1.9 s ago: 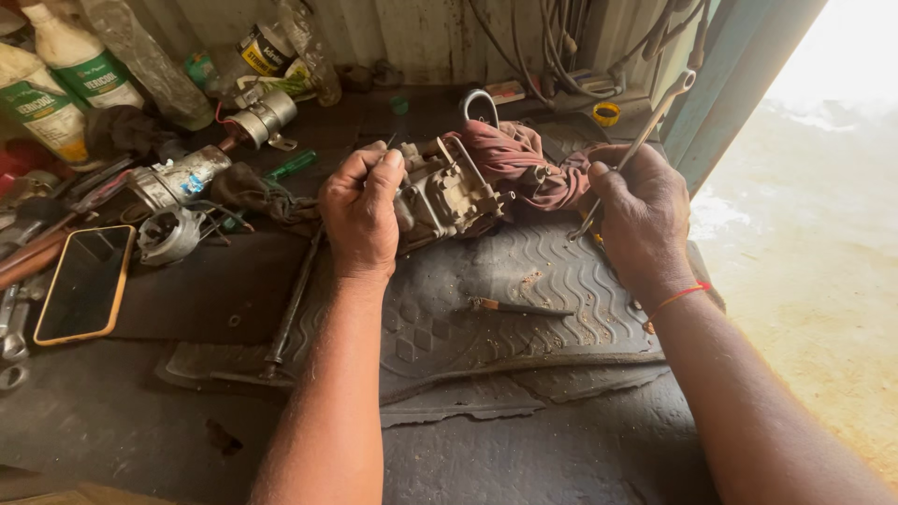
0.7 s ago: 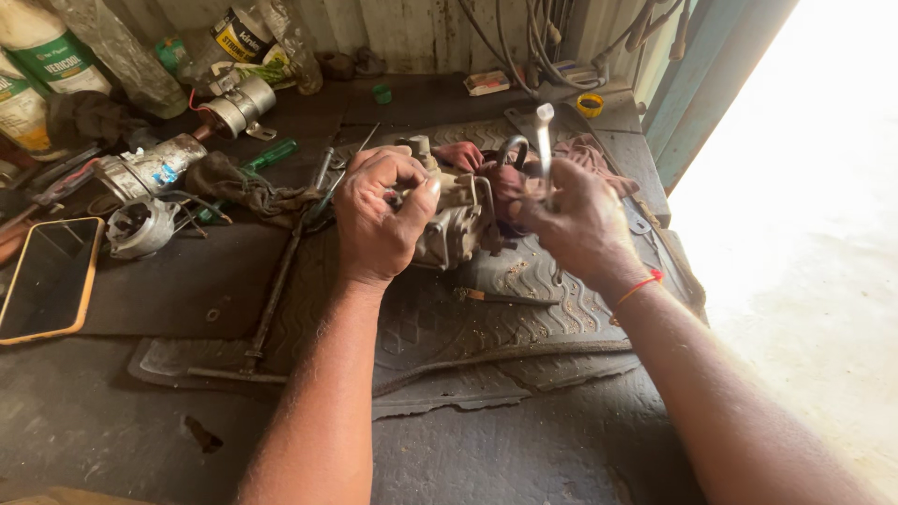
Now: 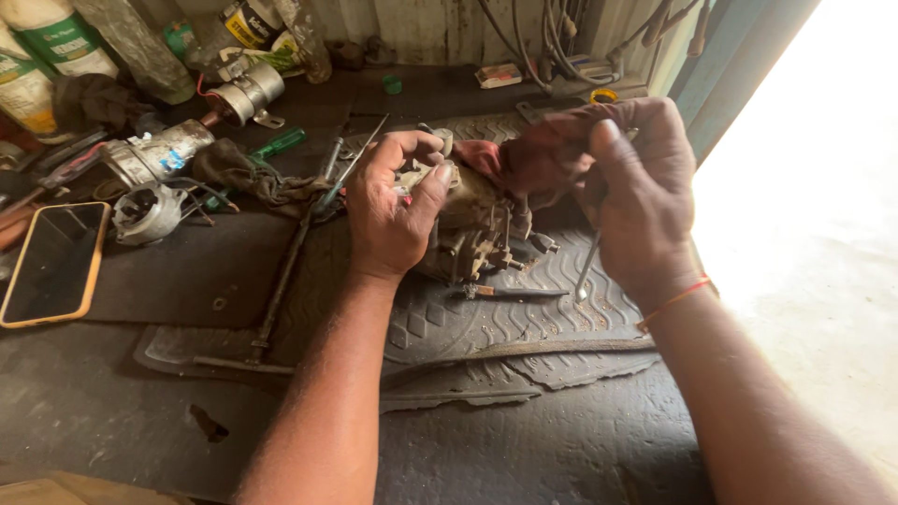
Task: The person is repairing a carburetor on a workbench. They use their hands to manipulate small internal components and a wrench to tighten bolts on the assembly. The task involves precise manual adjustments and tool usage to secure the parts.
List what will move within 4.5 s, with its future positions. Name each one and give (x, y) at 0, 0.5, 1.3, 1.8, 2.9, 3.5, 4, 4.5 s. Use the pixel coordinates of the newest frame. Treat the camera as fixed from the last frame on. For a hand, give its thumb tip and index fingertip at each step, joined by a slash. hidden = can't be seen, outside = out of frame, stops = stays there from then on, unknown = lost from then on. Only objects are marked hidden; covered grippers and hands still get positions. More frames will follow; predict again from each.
metal carburetor assembly: (456, 224) (453, 209) (443, 207) (446, 203) (443, 196) (450, 196) (451, 200) (448, 189)
silver wrench: (599, 231) (591, 251) (583, 268) (581, 265) hidden hidden hidden hidden
dark red rag: (540, 157) (593, 155) stops
small black-handled brush: (514, 292) (514, 292) (514, 292) (514, 292) (503, 260) (464, 259) (449, 246) (435, 223)
left hand: (445, 166)/(435, 144) (404, 142)/(401, 129) (364, 124)/(384, 155) (360, 119)/(386, 135) (355, 116)/(386, 145) (370, 123)/(386, 145) (371, 131)/(385, 142) (368, 127)/(384, 138)
right hand: (610, 127)/(615, 127) (558, 195)/(593, 133) (529, 177)/(534, 195) (544, 194)/(537, 171) (526, 273)/(532, 244) (484, 276)/(463, 258) (478, 268)/(453, 245) (465, 246)/(450, 226)

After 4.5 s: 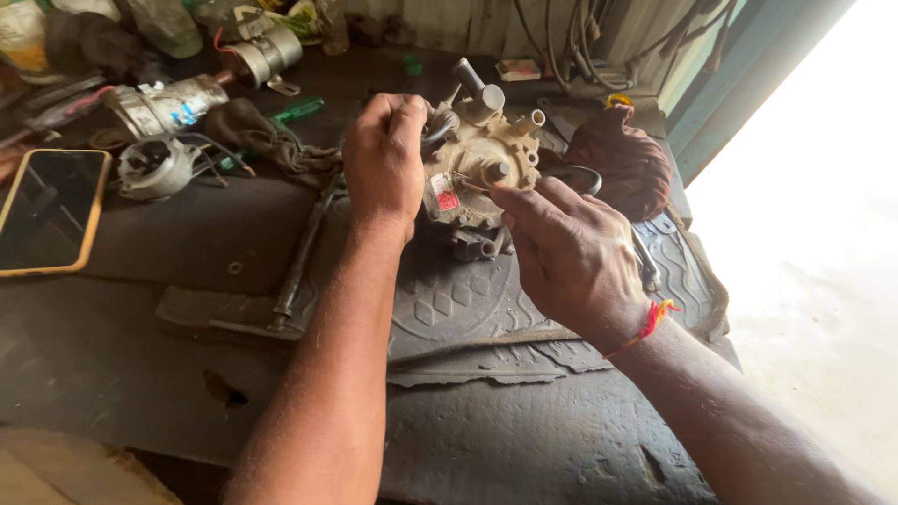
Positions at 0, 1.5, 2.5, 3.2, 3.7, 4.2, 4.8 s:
small black-handled brush: (491, 192) hidden hidden hidden hidden (559, 164) (565, 180)
left hand: (416, 98)/(425, 112) (422, 101)/(430, 108) (417, 110)/(433, 110) (410, 115)/(427, 110) stops
right hand: (511, 220)/(500, 198) (512, 196)/(496, 179) (545, 160)/(513, 156) (570, 206)/(555, 188) (577, 194)/(562, 172) (586, 187)/(571, 165) (581, 198)/(570, 181)

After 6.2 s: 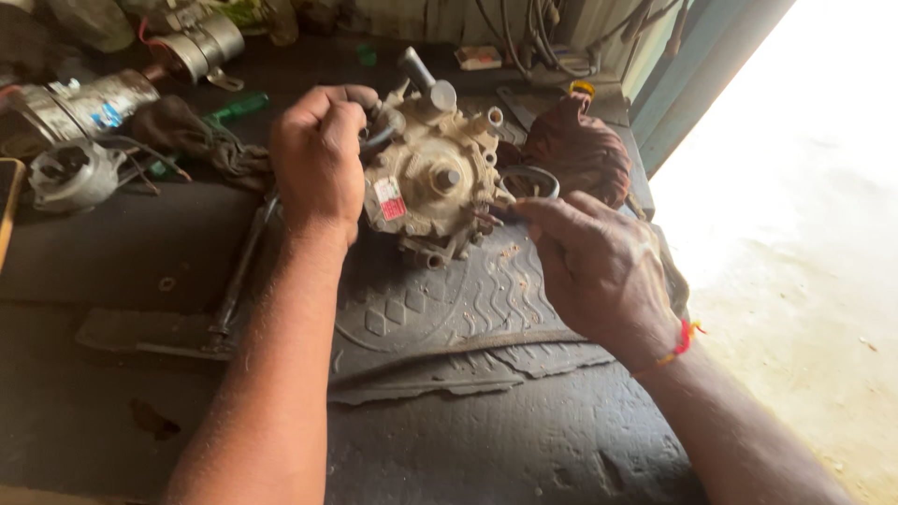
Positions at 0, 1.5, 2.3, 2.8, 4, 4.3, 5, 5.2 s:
small black-handled brush: (511, 209) (468, 223) (446, 245) hidden (473, 271) (472, 229) (469, 260) (479, 228)
right hand: (537, 223)/(520, 210) (499, 232)/(472, 216) (481, 256)/(453, 236) (498, 254)/(467, 231) (506, 282)/(479, 263) (509, 276)/(489, 237) (490, 278)/(470, 243) (507, 263)/(485, 230)

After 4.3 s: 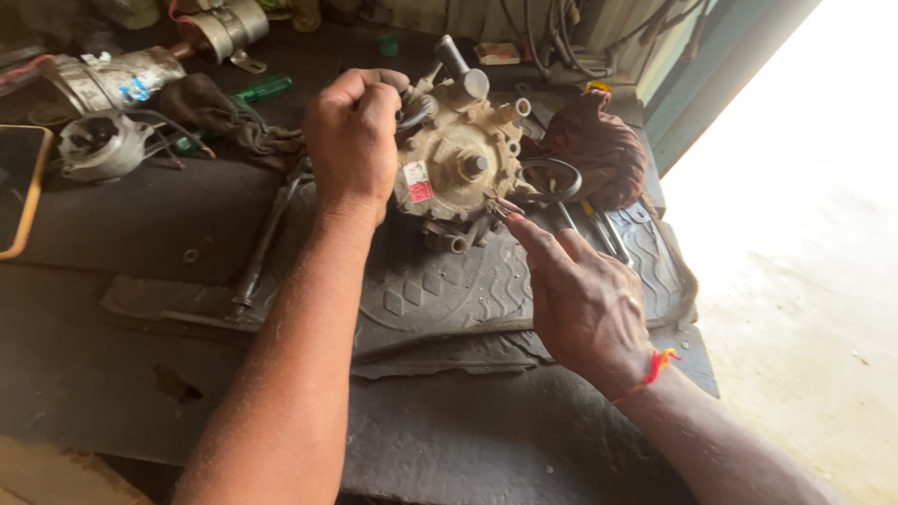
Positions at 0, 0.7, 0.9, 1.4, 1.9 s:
small black-handled brush: (502, 215) (501, 242) (511, 213) (503, 223) (495, 233)
right hand: (535, 261)/(519, 223) (520, 260)/(503, 225) (535, 248)/(516, 215) (538, 268)/(515, 228) (524, 264)/(502, 240)

